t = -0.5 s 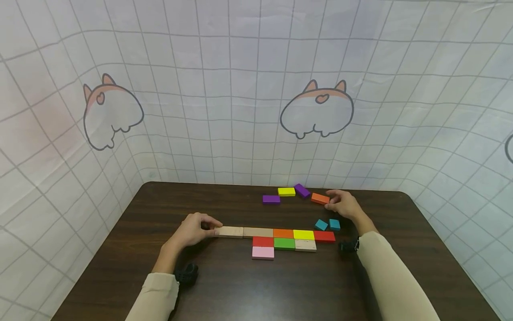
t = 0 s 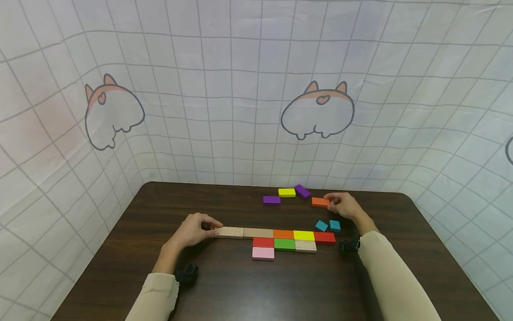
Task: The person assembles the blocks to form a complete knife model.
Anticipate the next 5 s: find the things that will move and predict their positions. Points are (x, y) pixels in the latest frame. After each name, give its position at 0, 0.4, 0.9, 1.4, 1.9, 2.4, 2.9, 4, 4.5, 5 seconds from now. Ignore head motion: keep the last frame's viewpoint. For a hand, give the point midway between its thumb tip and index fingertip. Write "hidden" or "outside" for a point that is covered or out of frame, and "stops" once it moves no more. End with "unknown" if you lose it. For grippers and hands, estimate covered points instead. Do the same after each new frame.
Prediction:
orange rectangular block: (321, 202) (320, 205) (317, 208) (307, 227) (298, 247) (293, 257) (292, 259) (288, 256) stops
right hand: (323, 201) (322, 203) (319, 206) (310, 225) (301, 244) (298, 254) (297, 255) (292, 253) stops

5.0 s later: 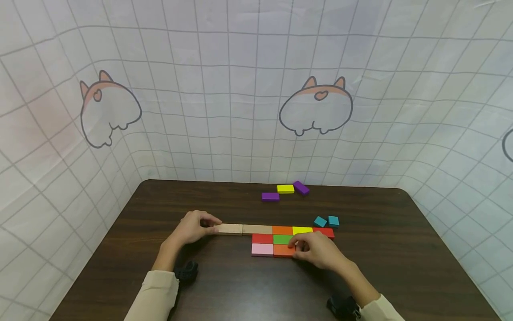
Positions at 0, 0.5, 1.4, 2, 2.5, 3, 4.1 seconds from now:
purple rectangular block: (270, 197) (270, 197) (270, 197) (270, 197) (270, 199) (279, 206) (316, 229)
right hand: (289, 248) (294, 231) (286, 198) (278, 195) (274, 198) (283, 204) (318, 228)

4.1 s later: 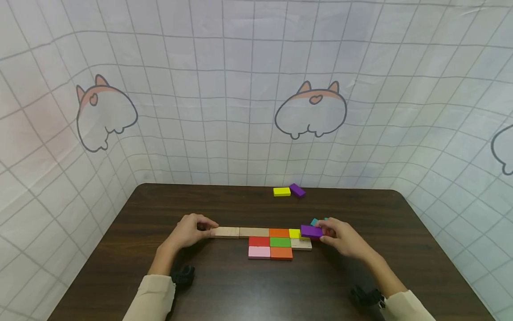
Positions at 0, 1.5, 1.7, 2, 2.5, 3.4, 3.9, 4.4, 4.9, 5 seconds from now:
purple rectangular block: (312, 231) (314, 255) (312, 254) (310, 254) (305, 254) stops
right hand: (314, 230) (318, 251) (317, 251) (314, 251) (310, 250) (309, 245) (303, 221) (300, 195) stops

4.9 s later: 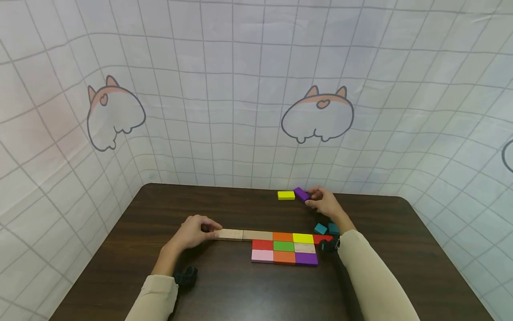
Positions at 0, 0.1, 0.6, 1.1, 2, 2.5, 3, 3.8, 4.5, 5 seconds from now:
purple rectangular block: (302, 194) (302, 194) (302, 193) (304, 196) (304, 207) (301, 207) (298, 231) (291, 266) (286, 270) (284, 272)
right hand: (304, 195) (304, 195) (302, 194) (305, 196) (303, 206) (302, 208) (299, 231) (293, 264) (288, 267) (289, 269)

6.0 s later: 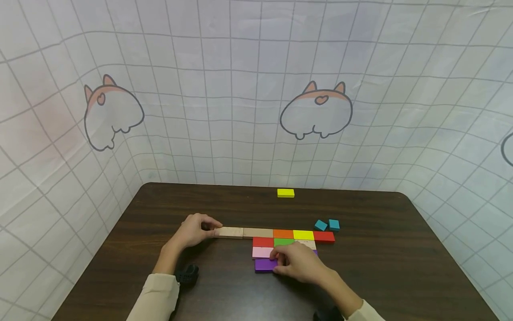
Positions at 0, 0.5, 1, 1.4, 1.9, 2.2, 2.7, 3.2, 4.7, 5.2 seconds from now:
yellow rectangular block: (285, 193) (285, 193) (285, 193) (285, 193) (285, 193) (285, 193) (285, 193) (285, 193) (295, 212) (303, 227)
right hand: (271, 261) (268, 261) (268, 261) (274, 249) (293, 206) (294, 197) (291, 191) (287, 193) (298, 208) (306, 224)

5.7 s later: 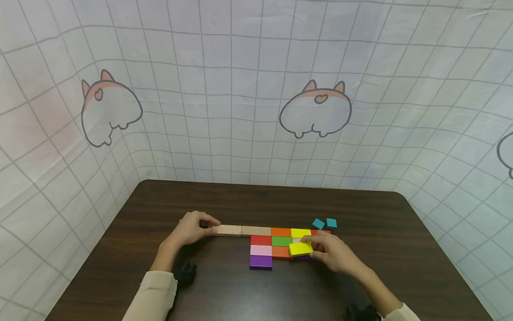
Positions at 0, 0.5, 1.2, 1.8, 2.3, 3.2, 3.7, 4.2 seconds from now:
yellow rectangular block: (301, 249) (297, 263) (294, 269) (292, 269) (288, 266) (283, 264) stops
right hand: (302, 245) (299, 257) (296, 264) (296, 264) (292, 263) (287, 260) (308, 236) (331, 218)

